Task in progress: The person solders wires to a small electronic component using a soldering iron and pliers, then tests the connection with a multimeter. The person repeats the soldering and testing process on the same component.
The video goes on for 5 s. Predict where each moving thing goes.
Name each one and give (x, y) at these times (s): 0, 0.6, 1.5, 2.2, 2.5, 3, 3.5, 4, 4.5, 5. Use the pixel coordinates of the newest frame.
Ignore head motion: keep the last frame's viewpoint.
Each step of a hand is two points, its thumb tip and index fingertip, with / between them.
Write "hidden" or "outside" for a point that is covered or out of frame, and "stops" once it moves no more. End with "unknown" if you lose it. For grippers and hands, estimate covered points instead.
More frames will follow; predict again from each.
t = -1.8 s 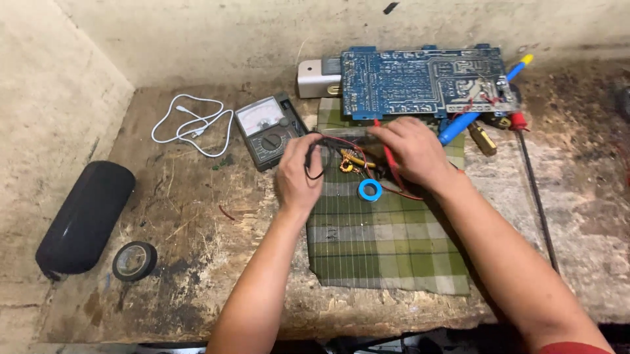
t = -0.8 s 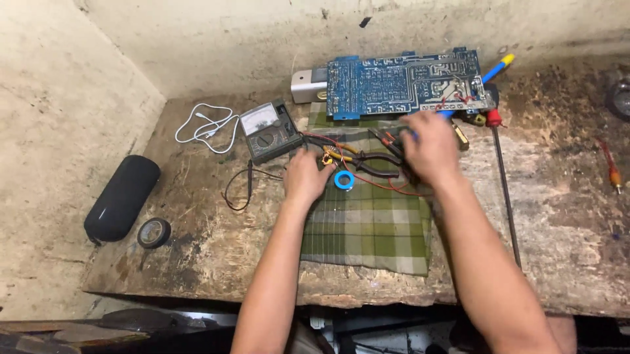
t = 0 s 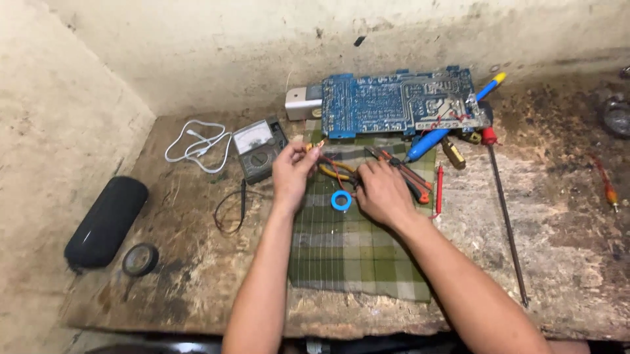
dark-handled long-nose pliers: (352, 175) (359, 174) (357, 158) (357, 158) (352, 161) (349, 161) (347, 163) (348, 164) (348, 161) (355, 161)
right hand: (359, 190)/(362, 180) (364, 185)/(375, 177) (355, 172)/(367, 171) (355, 172)/(366, 172) (349, 173)/(357, 169) (347, 174)/(352, 166) (344, 173)/(350, 167) (346, 173)/(351, 167) (347, 173)/(353, 166) (354, 172)/(365, 163)

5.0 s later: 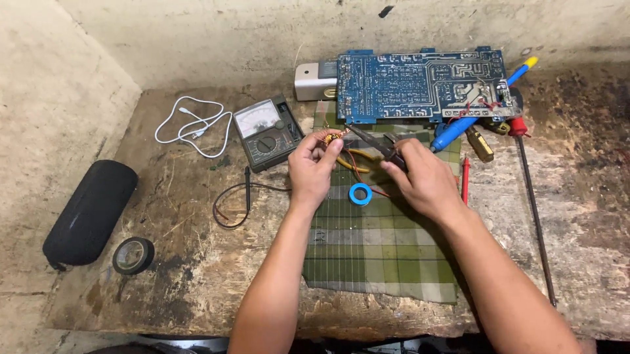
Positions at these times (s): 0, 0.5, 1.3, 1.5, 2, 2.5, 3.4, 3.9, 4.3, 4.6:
yellow toroidal coil with copper wire: (332, 139) (314, 129) (317, 132) (317, 132) (319, 134) (323, 133) (327, 135) (330, 140) stops
dark-handled long-nose pliers: (388, 152) (391, 158) hidden hidden hidden hidden (427, 187) stops
yellow-handled cutting pliers: (353, 159) (353, 159) (375, 130) (375, 127) (374, 136) (369, 141) (361, 149) stops
left hand: (339, 140)/(336, 131) (322, 134)/(317, 126) (328, 138)/(322, 126) (326, 135)/(323, 124) (328, 140)/(326, 129) (332, 139)/(332, 130) (339, 139)/(337, 129) (341, 142)/(343, 133) stops
right hand: (386, 165)/(398, 155) (391, 170)/(396, 143) (404, 137)/(394, 134) (395, 139)/(388, 126) (400, 131)/(388, 136) (377, 143)/(375, 154) (358, 157)/(367, 167) (358, 157)/(372, 168) (358, 158)/(373, 168) (359, 155)/(360, 154)

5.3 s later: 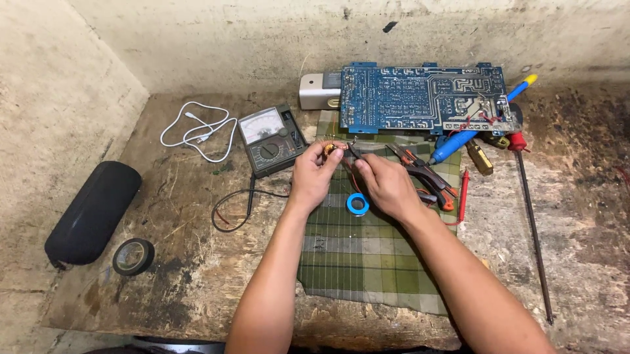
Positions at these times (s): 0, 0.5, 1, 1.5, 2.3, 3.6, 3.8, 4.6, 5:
yellow toroidal coil with copper wire: (330, 148) (326, 149) (329, 149) (326, 147) (324, 145) (318, 141) (317, 140) (349, 158) (344, 153)
yellow-handled cutting pliers: (356, 157) (353, 155) (353, 154) (354, 156) (348, 153) (229, 152) (351, 138) (361, 163) (365, 175)
left hand: (341, 150)/(343, 143) (337, 149)/(340, 143) (338, 151)/(339, 146) (332, 149)/(338, 145) (334, 150)/(337, 151) (321, 152)/(315, 150) (325, 140)/(324, 137) (361, 164)/(352, 151) (358, 158)/(349, 150)
right hand: (359, 165)/(361, 167) (354, 163)/(362, 175) (352, 162)/(363, 172) (350, 161)/(357, 178) (346, 159)/(350, 179) (223, 149)/(218, 148) (339, 142)/(337, 141) (365, 154)/(362, 153) (372, 147)/(367, 149)

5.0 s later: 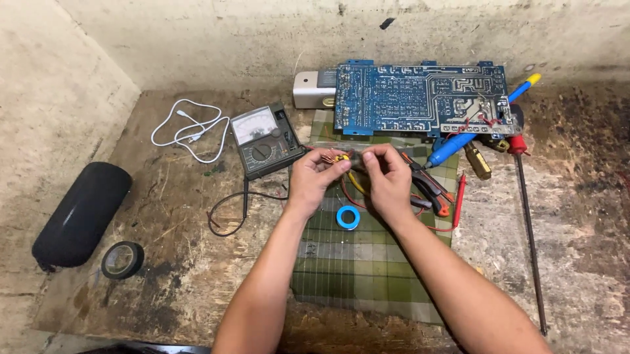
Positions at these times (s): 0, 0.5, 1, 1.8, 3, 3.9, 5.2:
right hand: (367, 153)/(361, 155) (365, 152)/(360, 155) (366, 157)/(367, 144) (363, 157)/(364, 149) (368, 151)/(367, 153) (363, 155)/(363, 153) (362, 155)/(363, 147)

